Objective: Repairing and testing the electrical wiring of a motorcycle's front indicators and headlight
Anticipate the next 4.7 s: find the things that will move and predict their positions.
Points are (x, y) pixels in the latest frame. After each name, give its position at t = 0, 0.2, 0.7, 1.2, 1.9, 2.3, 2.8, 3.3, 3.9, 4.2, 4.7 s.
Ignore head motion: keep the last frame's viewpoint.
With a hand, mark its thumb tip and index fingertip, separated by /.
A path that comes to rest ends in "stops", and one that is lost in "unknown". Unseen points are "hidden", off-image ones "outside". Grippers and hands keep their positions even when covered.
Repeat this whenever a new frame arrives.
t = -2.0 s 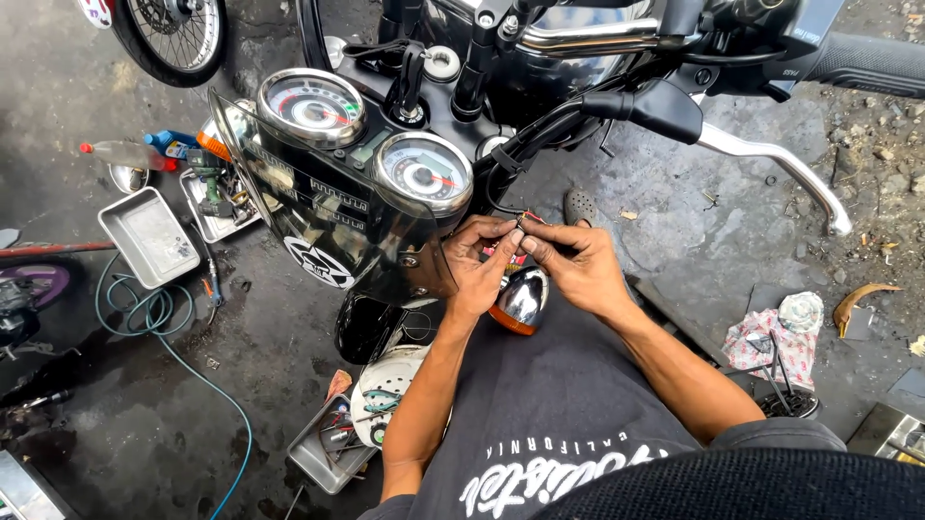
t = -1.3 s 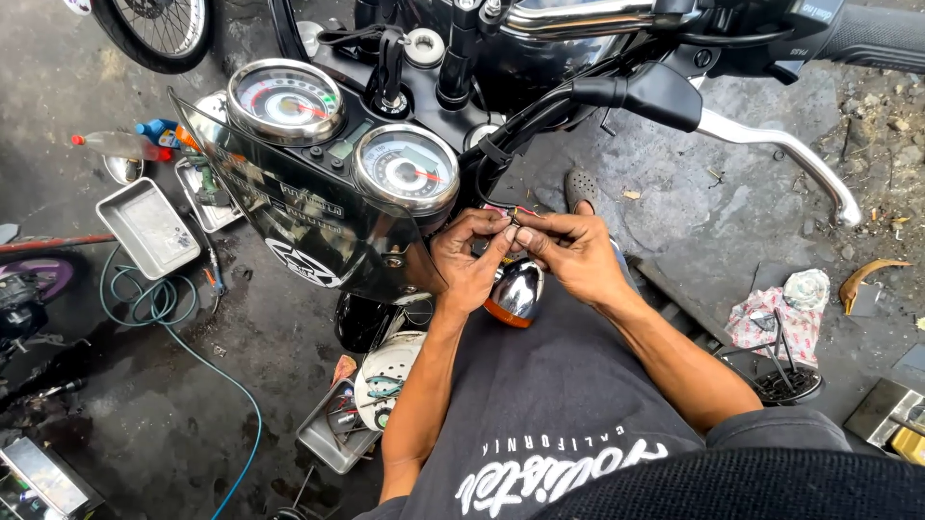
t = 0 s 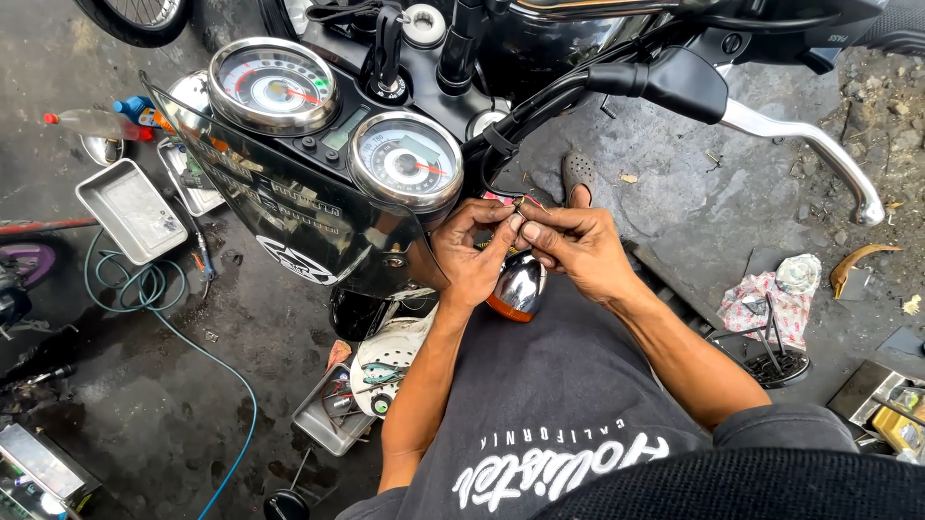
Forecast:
left hand: (518, 217)/(510, 211) (517, 215)/(509, 211) (517, 217)/(510, 218) (515, 214)/(511, 214) (512, 210)/(507, 206) (507, 212)/(504, 203) (508, 214)/(504, 204) (513, 211)/(507, 202) (498, 204)/(497, 198) (498, 200)/(497, 193) (498, 214)/(501, 203)

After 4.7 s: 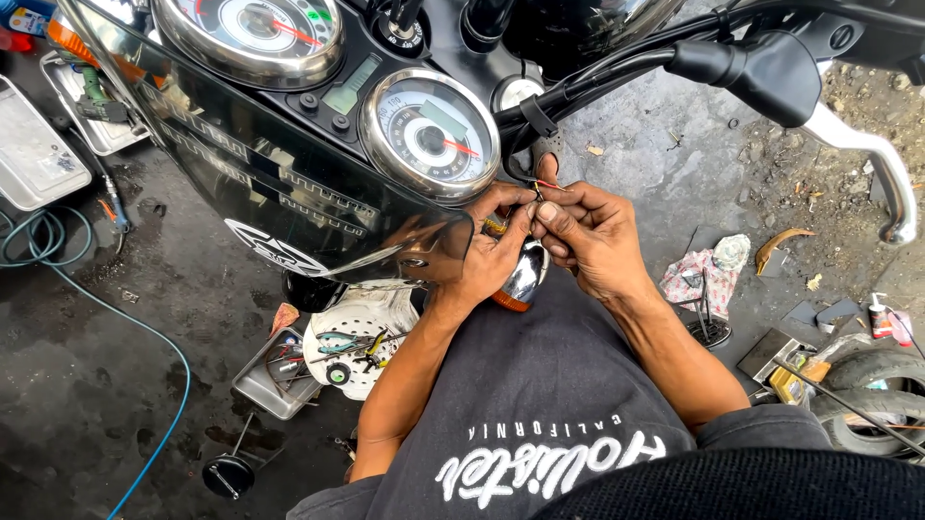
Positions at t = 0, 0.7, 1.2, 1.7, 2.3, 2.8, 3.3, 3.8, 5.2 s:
brass circuit test probe with yellow coiled lead: (496, 224) (616, 184) (585, 192) (576, 195) (572, 194) (584, 195) (593, 199) (597, 206) (596, 190)
black sleeved cable with red and yellow wire ends: (536, 183) (539, 195) (544, 197) (540, 194) (540, 197) (551, 185) (553, 195) (557, 196) (544, 193)
left hand: (524, 204)/(527, 190) (543, 216)/(531, 197) (543, 211)/(543, 211) (525, 195)/(532, 204) (517, 190)/(528, 190) (528, 205)/(529, 193) (538, 206)/(546, 209) (521, 204)/(539, 197) (519, 195)/(522, 195)
right hand: (542, 206)/(541, 195) (590, 190)/(582, 171) (549, 205)/(548, 196) (550, 195)/(543, 199) (553, 198)/(545, 204) (545, 202)/(554, 198) (560, 214)/(567, 222) (545, 216)/(556, 181) (549, 200)/(552, 185)

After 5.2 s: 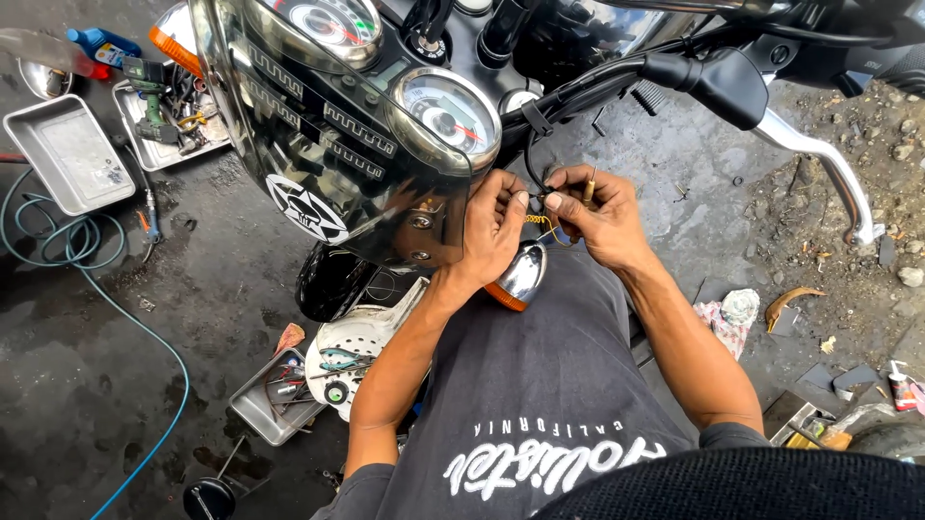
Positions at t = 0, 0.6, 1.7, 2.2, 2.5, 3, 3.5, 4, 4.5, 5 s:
brass circuit test probe with yellow coiled lead: (588, 192) (579, 186) (569, 192) (574, 190) (569, 205) (584, 208) (588, 198) (566, 209) (575, 199) (583, 190)
left hand: (520, 190)/(523, 193) (507, 178)/(520, 170) (517, 181)/(529, 187) (509, 180)/(519, 167) (506, 184)/(513, 169) (530, 209)/(536, 199) (530, 201)/(537, 197) (516, 182)/(522, 177) (509, 203)/(539, 184) (534, 211)/(532, 181)
right hand: (547, 199)/(550, 187) (550, 189)/(549, 183) (544, 195)/(543, 191) (557, 191)/(555, 187) (521, 211)/(524, 193) (545, 212)/(555, 217) (538, 191)/(543, 195) (520, 216)/(517, 194) (532, 198)/(551, 209) (558, 181)/(545, 193)

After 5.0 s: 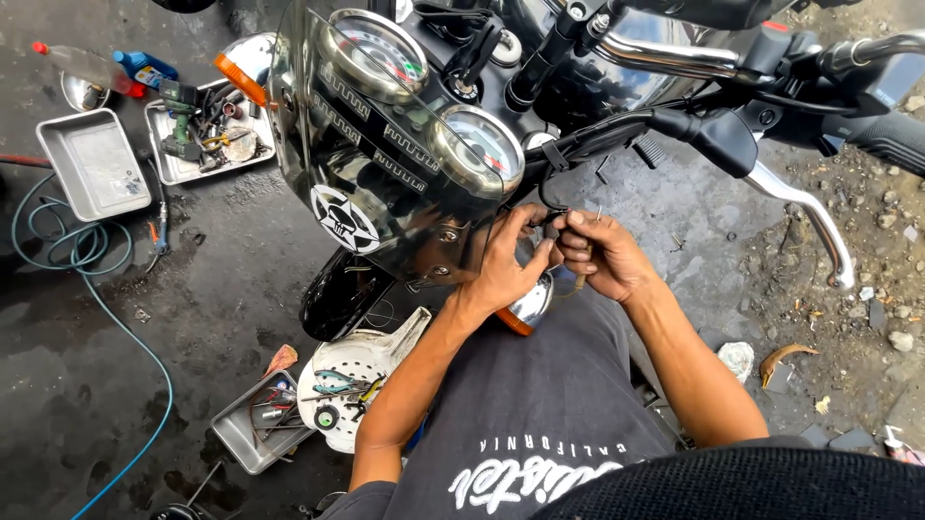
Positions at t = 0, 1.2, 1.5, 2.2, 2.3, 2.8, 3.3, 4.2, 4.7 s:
brass circuit test probe with yellow coiled lead: (594, 225) (587, 210) (586, 228) (601, 250) (601, 250) (585, 229) (589, 232) (598, 236) (590, 253)
black sleeved cable with red and yellow wire ends: (556, 211) (550, 209) (559, 214) (558, 223) (560, 219) (558, 218) (552, 234) (557, 224) (555, 227)
left hand: (548, 241)/(549, 214) (528, 226)/(534, 209) (532, 226)/(539, 211) (536, 226)/(545, 214) (541, 227)/(544, 209) (540, 231)/(536, 207) (537, 231)/(531, 208) (536, 230)/(538, 215) (537, 232)/(541, 220)
right hand: (571, 216)/(559, 226) (548, 213)/(558, 196) (547, 226)/(550, 226) (554, 245)/(551, 235) (555, 235)/(559, 224) (545, 240)/(545, 225) (559, 257)/(569, 262) (552, 234)/(556, 232) (545, 246)/(553, 255)

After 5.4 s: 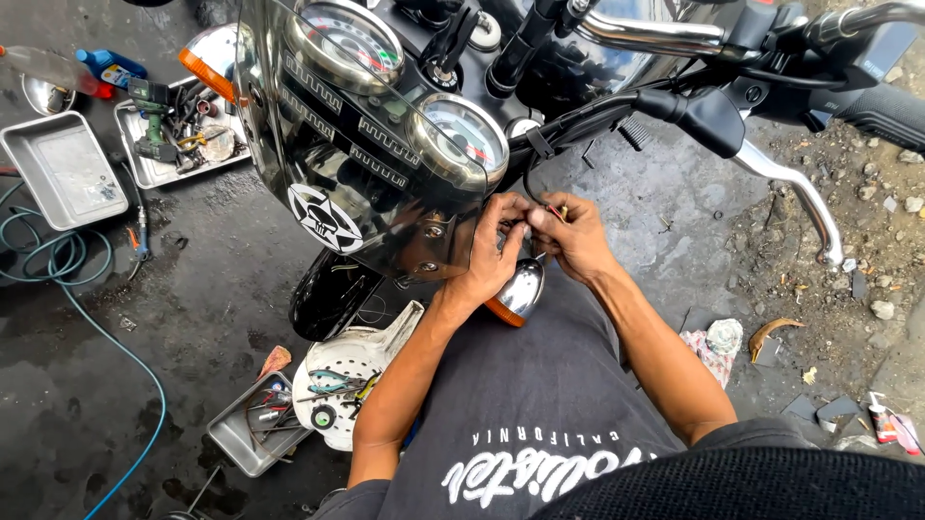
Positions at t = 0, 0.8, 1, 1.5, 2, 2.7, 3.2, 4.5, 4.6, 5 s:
brass circuit test probe with yellow coiled lead: (562, 212) (577, 225) (580, 209) hidden hidden (589, 234) (581, 231) (572, 218) (577, 222) (586, 251)
black sleeved cable with red and yellow wire ends: (541, 205) (536, 212) (547, 202) (547, 209) (539, 222) (546, 214) (545, 215) (537, 210) (539, 210) (546, 228)
left hand: (524, 219)/(527, 203) (523, 221)/(526, 206) (527, 222)/(531, 204) (517, 233)/(520, 213) (517, 232)/(512, 217) (532, 225)/(534, 210) (529, 226)/(529, 207) stops
right hand: (532, 213)/(541, 212) (532, 229)/(545, 238) (544, 211)/(571, 221) (541, 207)/(548, 215) (548, 241)/(551, 252) (538, 230)/(545, 232) (540, 232)/(541, 226) (536, 221)/(539, 211) (536, 227)/(540, 215) (552, 247)/(558, 257)

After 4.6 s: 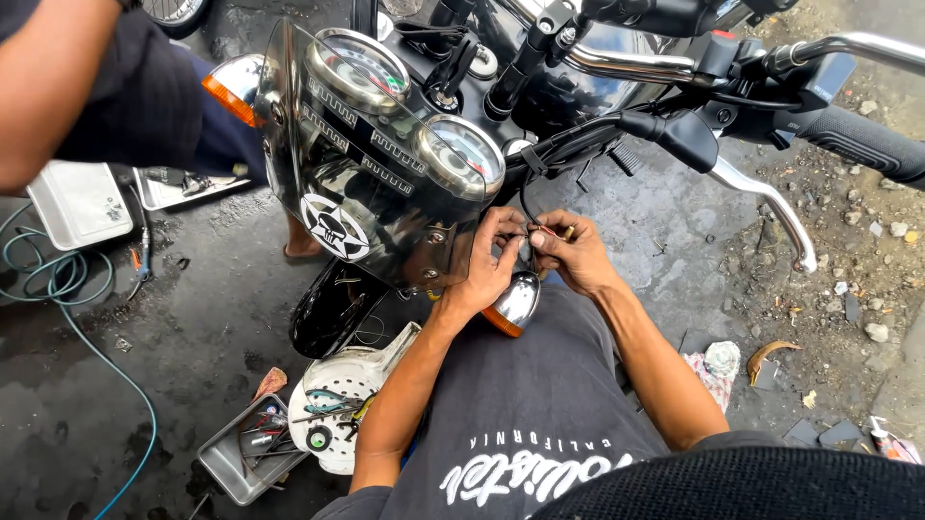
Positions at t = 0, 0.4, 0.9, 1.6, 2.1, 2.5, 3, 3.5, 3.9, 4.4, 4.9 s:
brass circuit test probe with yellow coiled lead: (568, 233) (576, 258) (577, 247) (566, 246) (576, 241) (556, 225) (562, 245) (609, 255) (601, 242) (588, 224) (594, 242)
black sleeved cable with red and yellow wire ends: (532, 221) (538, 236) (532, 226) (537, 227) (532, 223) (531, 215) (535, 226) (541, 228) (533, 217) (556, 204) (544, 220)
left hand: (517, 234)/(521, 217) (520, 233)/(516, 215) (525, 238)/(527, 222) (521, 235)/(522, 219) (523, 237)/(523, 221) (521, 234)/(519, 218) (520, 232)/(519, 217) (525, 236)/(525, 219) (528, 231)/(530, 227) (519, 221)/(525, 223) (545, 243)/(527, 204)
right hand: (529, 238)/(533, 227) (545, 255)/(550, 264) (532, 243)/(541, 243) (531, 243)/(533, 245) (533, 236)/(547, 246) (526, 221)/(530, 220) (529, 243)/(532, 248) (586, 254)/(584, 230) (535, 220)/(531, 220) (556, 211)/(552, 216) (557, 248)/(554, 219)

